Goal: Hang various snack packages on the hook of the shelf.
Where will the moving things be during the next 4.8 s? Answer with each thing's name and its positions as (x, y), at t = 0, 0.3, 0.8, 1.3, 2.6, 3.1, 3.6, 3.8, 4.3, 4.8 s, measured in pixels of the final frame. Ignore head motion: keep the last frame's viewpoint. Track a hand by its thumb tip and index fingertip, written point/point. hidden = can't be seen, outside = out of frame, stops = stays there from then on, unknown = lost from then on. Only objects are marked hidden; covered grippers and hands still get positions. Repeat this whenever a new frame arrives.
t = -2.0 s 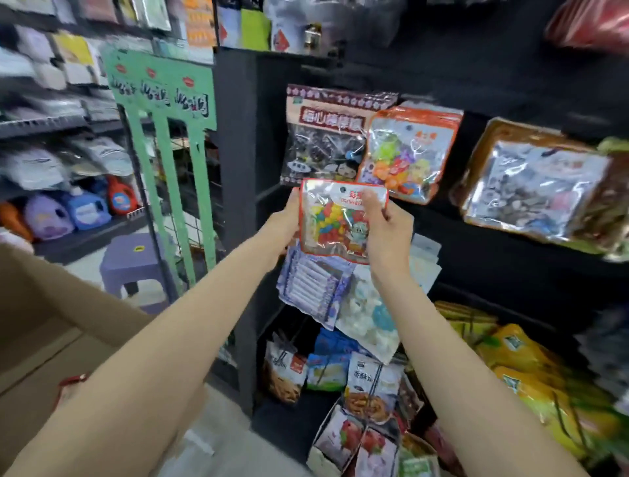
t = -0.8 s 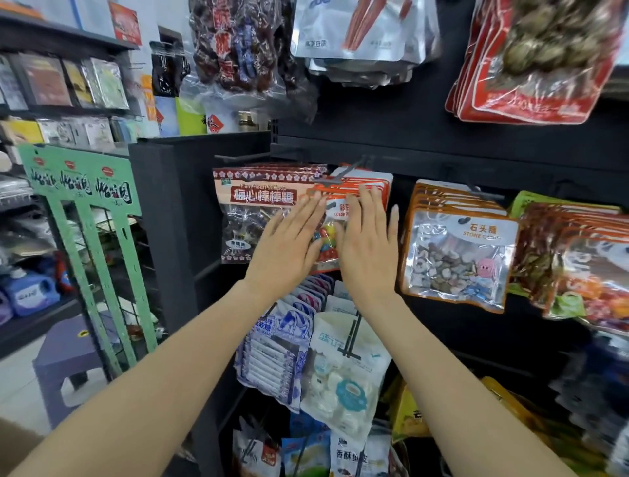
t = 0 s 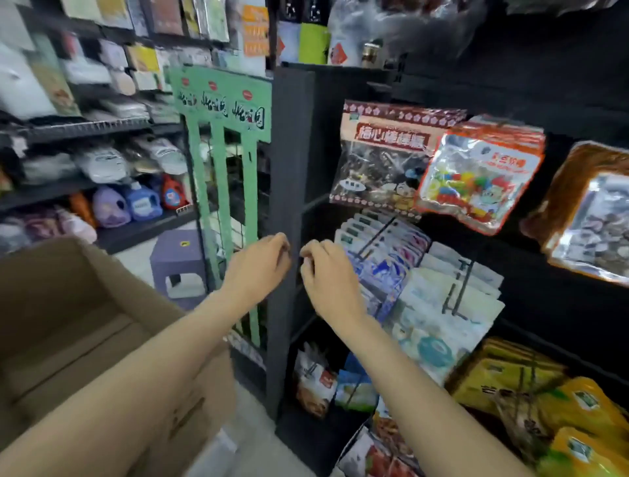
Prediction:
orange-edged color beans candy pouch: hidden (111, 393) (115, 395) (111, 382) outside outside outside outside outside hidden
left hand: (287, 249)/(286, 246) (152, 315)/(147, 316) (105, 398)/(101, 402) (92, 382)/(81, 383) outside outside outside outside (390, 287)/(391, 278) (136, 349)/(130, 353)
right hand: (307, 258)/(304, 254) (167, 310)/(164, 315) (136, 385)/(146, 386) (128, 391)/(135, 380) outside outside outside outside (429, 286)/(432, 306) (148, 340)/(147, 345)

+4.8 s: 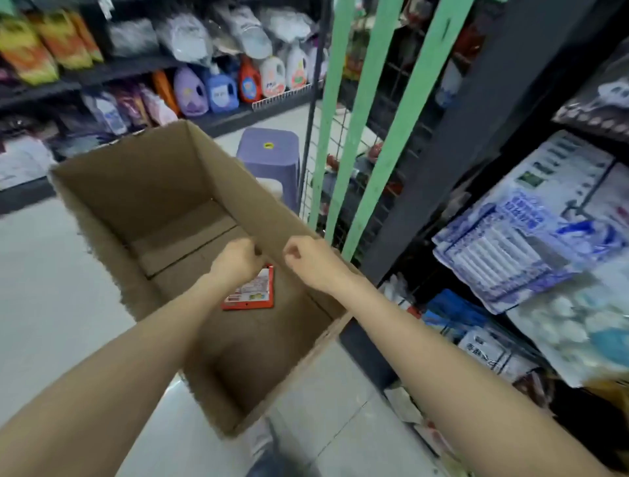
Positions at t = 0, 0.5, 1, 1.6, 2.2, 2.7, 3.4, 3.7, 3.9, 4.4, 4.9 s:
orange-edged color beans candy pouch: (250, 288) (241, 287) (235, 265) (516, 277) hidden hidden hidden hidden outside outside outside
left hand: (266, 255)/(258, 256) (233, 291)/(232, 292) (215, 241)/(213, 249) (490, 216)/(452, 246) unknown
right hand: (289, 253)/(284, 257) (257, 290)/(257, 295) (254, 264)/(254, 272) (550, 230)/(551, 251) unknown

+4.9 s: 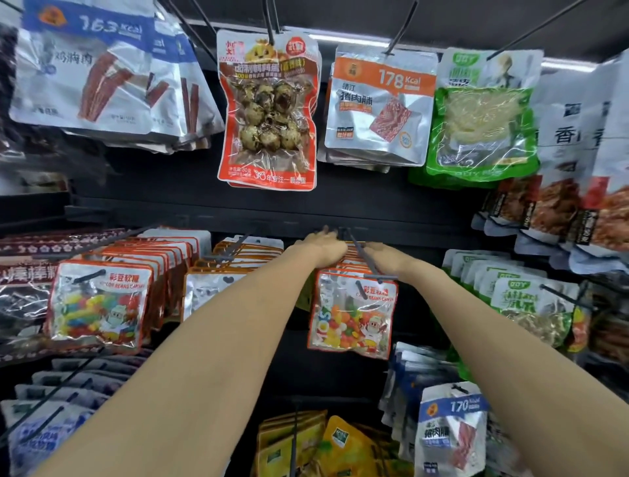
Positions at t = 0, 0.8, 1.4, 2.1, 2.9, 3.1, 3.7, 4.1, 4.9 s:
left hand: (339, 249)/(333, 232) (344, 251)/(328, 246) (340, 249)/(327, 243) (312, 240)/(311, 241) (319, 236)/(313, 239) (315, 239)/(310, 243) (320, 238)/(324, 247) (331, 239)/(330, 238) (264, 216)/(274, 217)
right hand: (353, 247)/(352, 254) (350, 243)/(363, 225) (350, 244)/(360, 234) (374, 242)/(372, 239) (372, 248)/(369, 248) (372, 247)/(370, 248) (369, 255)/(369, 253) (373, 249)/(370, 247) (286, 235)/(282, 237)

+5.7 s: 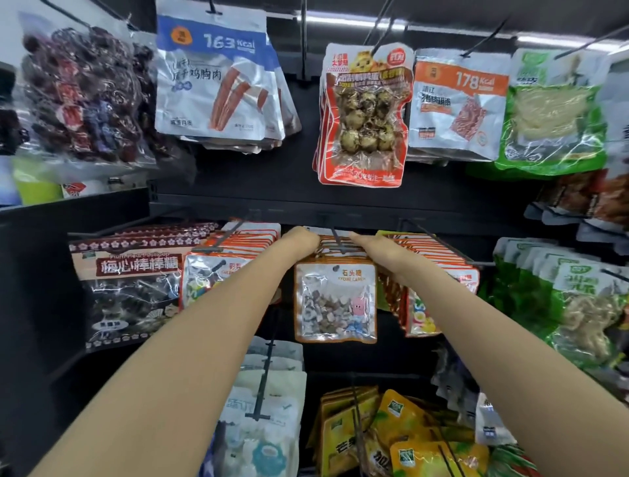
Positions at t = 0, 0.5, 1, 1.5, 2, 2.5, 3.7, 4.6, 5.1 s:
orange-edged color beans candy pouch: (208, 277) (208, 277) (208, 277) (208, 277) (208, 277) (208, 277) (224, 288) stops
left hand: (313, 238)/(311, 242) (320, 231)/(321, 232) (318, 229)/(316, 239) (308, 244)/(315, 251) (308, 243)/(317, 250) (310, 245)/(300, 230) (217, 286)/(203, 240) (240, 223)/(237, 231) (236, 215)/(236, 219)
right hand: (348, 232)/(341, 253) (342, 232)/(338, 240) (343, 234)/(335, 237) (348, 249)/(345, 257) (357, 243)/(366, 242) (348, 252)/(360, 232) (219, 283)/(238, 240) (253, 223)/(267, 213) (249, 218)/(250, 223)

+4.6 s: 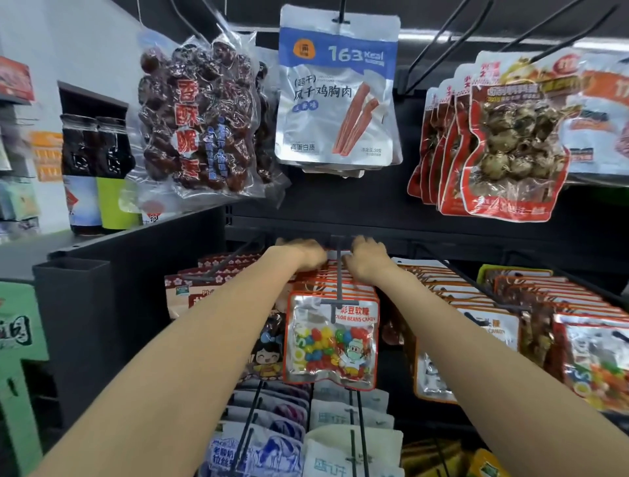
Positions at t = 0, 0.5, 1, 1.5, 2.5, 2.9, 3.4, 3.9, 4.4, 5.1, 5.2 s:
brown plum lollipop bag: (251, 329) (251, 329) (234, 335) (236, 334) (240, 316) (239, 320) stops
blue and white candy bags: (255, 447) (255, 447) (255, 447) (255, 447) (255, 447) (255, 447) (255, 447) outside outside stops
left hand: (327, 253)/(319, 260) (325, 244)/(319, 248) (276, 286)/(284, 254) (225, 331)/(207, 279) (245, 321)/(233, 247) (246, 316)/(227, 240) (202, 378)/(211, 364) (235, 472)/(234, 389) (243, 455)/(239, 388) stops
right hand: (342, 253)/(352, 240) (340, 248)/(336, 252) (309, 257)/(302, 256) (275, 327)/(269, 278) (271, 306)/(270, 252) (266, 299)/(272, 249) (255, 428)/(255, 406) (297, 443)/(279, 389) (285, 444)/(285, 390) (275, 437)/(286, 384) (269, 437)/(284, 381)

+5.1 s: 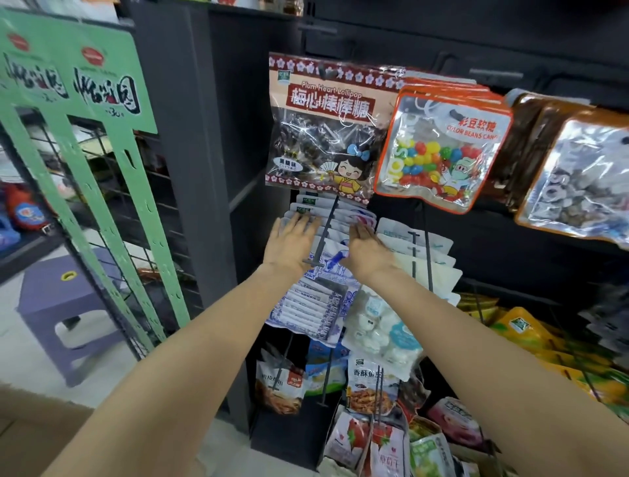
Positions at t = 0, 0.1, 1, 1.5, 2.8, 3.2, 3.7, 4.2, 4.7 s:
blue and white candy bags: (313, 292) (310, 294) (314, 292) (312, 293) (308, 275) stops
white and teal candy bags: (393, 320) (393, 320) (393, 320) (393, 320) (397, 313) (396, 305) stops
left hand: (313, 261)/(315, 211) (311, 262)/(311, 209) (315, 253)/(318, 208) (312, 259)/(320, 209) (396, 302)/(394, 247) (393, 287)/(400, 231) (389, 287)/(405, 228) (399, 259)/(405, 241) (395, 295)/(408, 239)
right hand: (341, 256)/(354, 218) (337, 255)/(353, 214) (327, 248)/(341, 210) (329, 254)/(345, 213) (417, 302)/(425, 258) (421, 288)/(427, 245) (414, 297)/(430, 242) (425, 276)/(429, 249) (419, 299)/(430, 249)

